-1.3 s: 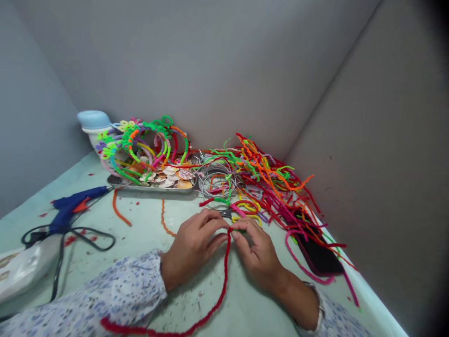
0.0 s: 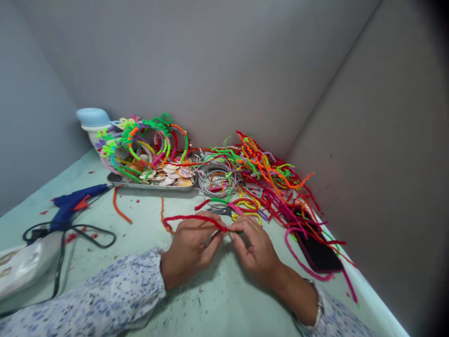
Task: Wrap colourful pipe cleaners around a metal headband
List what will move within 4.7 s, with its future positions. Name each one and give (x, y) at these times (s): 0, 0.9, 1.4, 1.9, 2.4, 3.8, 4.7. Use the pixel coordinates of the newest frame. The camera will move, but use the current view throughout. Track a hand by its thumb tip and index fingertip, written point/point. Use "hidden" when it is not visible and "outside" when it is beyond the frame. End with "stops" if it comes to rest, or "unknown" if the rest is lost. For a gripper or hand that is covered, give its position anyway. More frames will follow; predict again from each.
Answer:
red pipe cleaner: (194, 217) (195, 196) (197, 191) (196, 190) (199, 188) (207, 191) (206, 180)
left hand: (221, 234)/(227, 235) (220, 230)/(217, 238) (221, 229)/(220, 237) (219, 229)/(220, 236) (221, 230)/(228, 232) (219, 231)/(225, 232) (217, 233)/(222, 234)
right hand: (235, 235)/(229, 232) (230, 236)/(227, 235) (231, 236)/(227, 238) (229, 238)/(226, 241) (234, 232)/(230, 230) (233, 233)/(229, 233) (232, 234)/(227, 236)

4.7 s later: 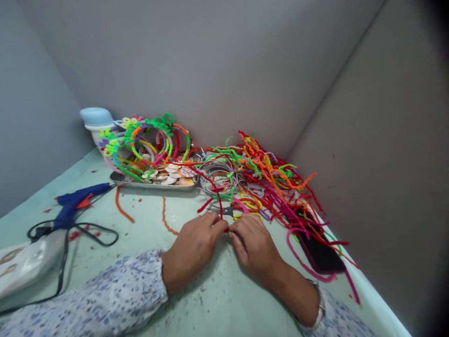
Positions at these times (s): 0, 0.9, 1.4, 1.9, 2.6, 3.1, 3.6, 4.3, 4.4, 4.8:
red pipe cleaner: (208, 180) (202, 196) (205, 197) (208, 199) (212, 197) (218, 201) (231, 234) (204, 236) (199, 244) (192, 249)
thin metal headband: hidden hidden hidden hidden (225, 221) (228, 212) (233, 203) (227, 213) (232, 219) (229, 215)
left hand: (219, 233)/(224, 233) (219, 231)/(221, 235) (217, 231)/(222, 238) (219, 231)/(224, 236) (222, 227)/(229, 222) (223, 234)/(231, 222) (225, 234)/(231, 226) (223, 239)/(238, 228) (223, 238)/(239, 231) (227, 233)/(234, 229)
right hand: (234, 234)/(229, 236) (235, 233)/(228, 236) (235, 233)/(227, 236) (234, 233)/(227, 232) (237, 230)/(232, 227) (246, 223)/(240, 219) (252, 220)/(248, 215) (249, 230)/(244, 226) (245, 233)/(239, 230) (242, 237)/(236, 233)

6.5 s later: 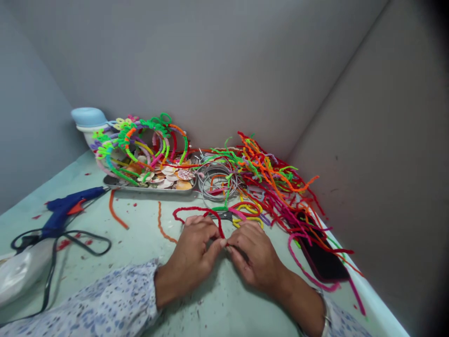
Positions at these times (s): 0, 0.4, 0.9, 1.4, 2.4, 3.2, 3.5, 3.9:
red pipe cleaner: (202, 209) (201, 210) (191, 204) (200, 200) (201, 205) (197, 201) (199, 205) (203, 208)
left hand: (224, 239)/(217, 251) (225, 238)/(217, 247) (221, 237)/(215, 247) (223, 236)/(225, 235) (225, 237)/(232, 235) (223, 236)/(228, 238) (224, 235)/(228, 235) (220, 238)/(225, 242)
right hand: (232, 248)/(228, 249) (232, 249)/(228, 249) (231, 250)/(226, 250) (236, 241)/(232, 240) (238, 243)/(232, 240) (237, 242)/(230, 239) stops

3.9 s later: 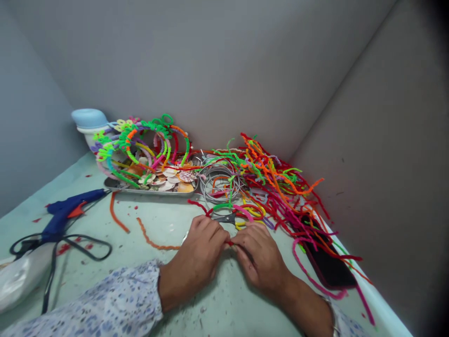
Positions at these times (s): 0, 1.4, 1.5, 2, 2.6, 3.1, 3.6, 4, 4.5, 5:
red pipe cleaner: (206, 212) (211, 210) (211, 211) (212, 212) (219, 237) (211, 249) (188, 291) (189, 277) (203, 236) (212, 224)
thin metal headband: hidden hidden hidden hidden (229, 214) (236, 218) (241, 244) (241, 245) (240, 246) hidden
left hand: (222, 244)/(228, 247) (228, 244)/(230, 251) (227, 244)/(230, 251) (225, 242)/(230, 246) (220, 224)/(218, 215) (219, 239)/(233, 223) (230, 244)/(233, 240) (231, 244)/(234, 243) (225, 247)/(232, 246) (227, 245)/(229, 247)
right hand: (237, 248)/(231, 245) (240, 247)/(233, 245) (240, 247)/(233, 245) (240, 247)/(232, 241) (258, 234)/(251, 227) (257, 233)/(251, 227) (244, 248)/(237, 244) (243, 248)/(236, 243) (240, 250)/(235, 245) (239, 250)/(232, 247)

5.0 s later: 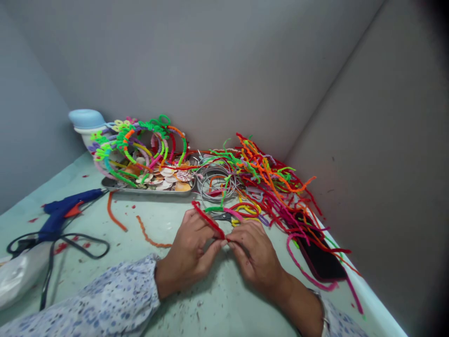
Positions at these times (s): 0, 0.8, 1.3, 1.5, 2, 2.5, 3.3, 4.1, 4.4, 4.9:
red pipe cleaner: (208, 220) (212, 205) (214, 201) (213, 203) (216, 199) (220, 194) (220, 191) (219, 190) (219, 190) (205, 205)
thin metal headband: hidden hidden hidden hidden hidden (224, 237) (236, 238) hidden hidden hidden
left hand: (222, 240)/(225, 242) (223, 235)/(221, 243) (222, 236)/(220, 245) (222, 238)/(221, 246) (222, 237)/(219, 248) (221, 240)/(227, 238) (219, 237)/(233, 237) (220, 235)/(230, 234) (221, 235)/(230, 235) (218, 236)/(226, 237)

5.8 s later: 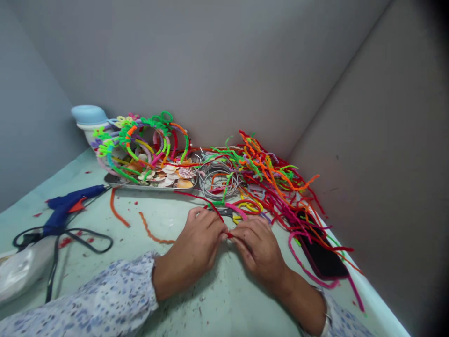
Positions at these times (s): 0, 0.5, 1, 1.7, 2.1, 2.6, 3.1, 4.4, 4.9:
red pipe cleaner: (205, 199) (205, 201) (206, 203) (229, 204) (237, 269) (218, 264) (218, 295) (205, 263) (186, 255)
thin metal headband: hidden hidden hidden (236, 209) (234, 204) (233, 216) (239, 238) stops
left hand: (223, 233)/(227, 239) (223, 233)/(226, 241) (223, 235)/(226, 242) (223, 243)/(238, 225) (223, 256)/(235, 271) (219, 231)/(230, 233) (229, 240)/(231, 238) (232, 236)/(228, 240) (234, 235)/(228, 239)
right hand: (236, 237)/(230, 235) (234, 238)/(230, 235) (234, 241)/(229, 237) (255, 225)/(252, 223) (255, 224)/(253, 222) (247, 236)/(243, 232) (243, 244)/(236, 240) (242, 243)/(235, 239) (241, 241)/(234, 238)

